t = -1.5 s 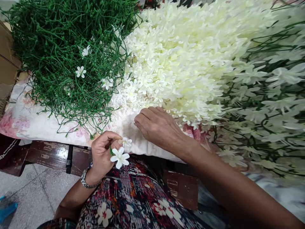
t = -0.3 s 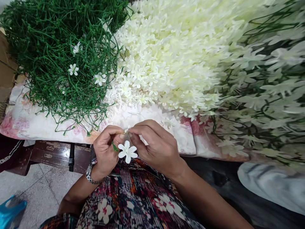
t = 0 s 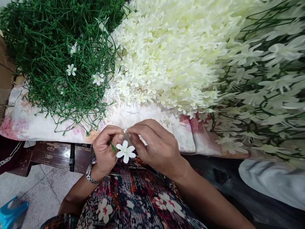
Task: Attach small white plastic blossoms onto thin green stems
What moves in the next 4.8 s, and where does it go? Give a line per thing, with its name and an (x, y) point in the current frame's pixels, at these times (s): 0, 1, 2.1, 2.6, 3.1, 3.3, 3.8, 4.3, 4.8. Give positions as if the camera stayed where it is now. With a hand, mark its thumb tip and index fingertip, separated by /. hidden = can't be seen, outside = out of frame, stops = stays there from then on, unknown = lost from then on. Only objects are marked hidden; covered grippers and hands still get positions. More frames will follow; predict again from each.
green stem with white flower: (120, 150) (116, 149) (133, 150) (143, 157) (149, 158) (146, 151) (132, 154) stops
small white plastic blossom: (125, 132) (127, 134) (151, 134) (140, 147) (146, 140) (147, 137) (143, 140) (140, 142) (141, 142)
left hand: (122, 135)/(124, 135) (124, 136)/(123, 134) (128, 140)/(132, 138) (137, 145)/(138, 146) (140, 144)/(145, 141) (140, 140)/(141, 142) (140, 141)/(143, 140) (138, 143)/(141, 141) (139, 143)/(145, 140)
right hand: (132, 134)/(128, 134) (132, 138)/(127, 138) (150, 134)/(151, 135) (146, 146)/(145, 146) (150, 143)/(151, 143) (153, 141)/(155, 141) (145, 143)/(146, 143) (143, 145)/(143, 145) (142, 145)/(142, 143)

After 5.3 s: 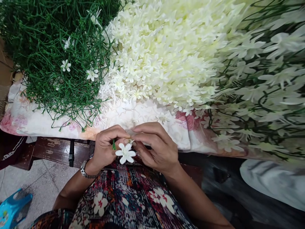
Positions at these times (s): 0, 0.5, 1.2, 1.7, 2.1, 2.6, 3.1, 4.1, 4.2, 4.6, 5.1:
green stem with white flower: (121, 151) (127, 135) (126, 137) (122, 136) (123, 150) (125, 148) (127, 148) (125, 146) stops
small white plastic blossom: (132, 139) (152, 139) (124, 154) (131, 151) (130, 142) (130, 140) (129, 138) (128, 136) (129, 135) (127, 133) (124, 130)
left hand: (130, 139)/(133, 141) (124, 136)/(130, 137) (119, 137)/(130, 136) (118, 135)/(126, 136) (120, 139)/(128, 138) (121, 138)/(128, 140) (123, 137)/(130, 138) (121, 135)/(127, 137) (122, 136)/(127, 138) (121, 134)/(127, 136) (120, 133)/(123, 138)
right hand: (134, 142)/(131, 139) (153, 138)/(153, 137) (127, 152)/(124, 154) (133, 148)/(131, 147) (133, 142)/(132, 141) (133, 141)/(132, 140) (132, 139)/(131, 140) (132, 139)/(129, 135) (133, 138)/(130, 136) (131, 136)/(128, 135) (127, 133)/(124, 133)

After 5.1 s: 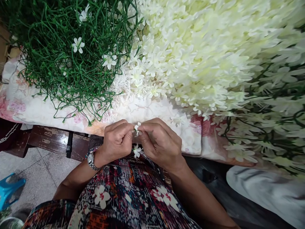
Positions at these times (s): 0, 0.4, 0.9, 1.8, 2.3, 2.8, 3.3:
green stem with white flower: (137, 144) (133, 146) (130, 149) (132, 148) (135, 146) (142, 147) (142, 142)
small white plastic blossom: (138, 128) (137, 130) (139, 134) (139, 132) (138, 132) (140, 135) (142, 134)
left hand: (132, 130)/(135, 136) (133, 130)/(136, 135) (134, 134)/(135, 141) (130, 135)/(134, 143) (132, 132)/(133, 141) (144, 134)/(139, 144) (140, 136)/(139, 136)
right hand: (140, 132)/(139, 131) (144, 133)/(142, 130) (148, 139)/(143, 138) (145, 138)/(144, 142) (143, 135)/(141, 138) (148, 138)/(145, 138) (148, 139)/(145, 137)

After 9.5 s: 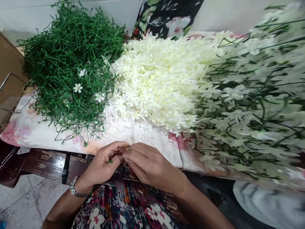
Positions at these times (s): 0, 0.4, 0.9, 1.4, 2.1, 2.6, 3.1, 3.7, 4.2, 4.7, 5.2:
thin green stem: (114, 159) (111, 145) (115, 142) (109, 142) (106, 138) (109, 140) (114, 145) (110, 144) (110, 146) (110, 146) (112, 148)
small white plastic blossom: hidden hidden (142, 138) (122, 142) (119, 139) (121, 140) (122, 141) (122, 145) (122, 146) (122, 146) (128, 150)
left hand: (124, 156)/(129, 146) (119, 143)/(120, 146) (126, 144)/(126, 139) (119, 141)/(117, 142) (117, 136)/(115, 137) (119, 139)/(119, 139) (121, 143)/(123, 143) (120, 144)/(121, 143) (120, 145)/(121, 145) (121, 146)/(120, 147) (119, 146)/(124, 145)
right hand: (129, 158)/(122, 156) (152, 132)/(149, 130) (146, 137)/(142, 137) (134, 134)/(130, 134) (129, 145)/(124, 146) (130, 142)/(126, 144) (129, 142)/(127, 145) (128, 146)/(126, 149) (128, 147)/(126, 152) (127, 148)/(124, 144) (132, 150)/(129, 148)

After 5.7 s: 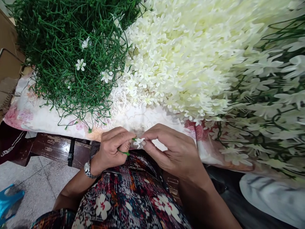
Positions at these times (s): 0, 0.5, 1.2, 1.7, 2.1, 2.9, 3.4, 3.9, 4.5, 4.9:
thin green stem: (128, 148) (133, 147) (134, 144) (133, 143) (132, 141) (132, 142) (133, 142) (129, 137) (131, 138) (133, 140)
small white plastic blossom: (139, 142) (141, 140) (140, 139) (138, 137) (137, 136) (138, 137) (136, 137) (136, 133) stops
left hand: (131, 140)/(139, 138) (130, 138)/(141, 138) (129, 136)/(136, 140) (131, 135)/(136, 139) (131, 134)/(137, 136) (132, 135)/(136, 139) (130, 135)/(135, 140) (130, 133)/(137, 135) (129, 134)/(137, 135) (132, 133)/(137, 136)
right hand: (144, 141)/(142, 141) (147, 140)/(142, 140) (142, 138)/(139, 138) (140, 138)/(138, 137) (139, 138)/(137, 136) (141, 137)/(137, 137) (139, 138)/(135, 137) (139, 135)/(138, 131) (142, 136)/(139, 134) (142, 136)/(139, 135)

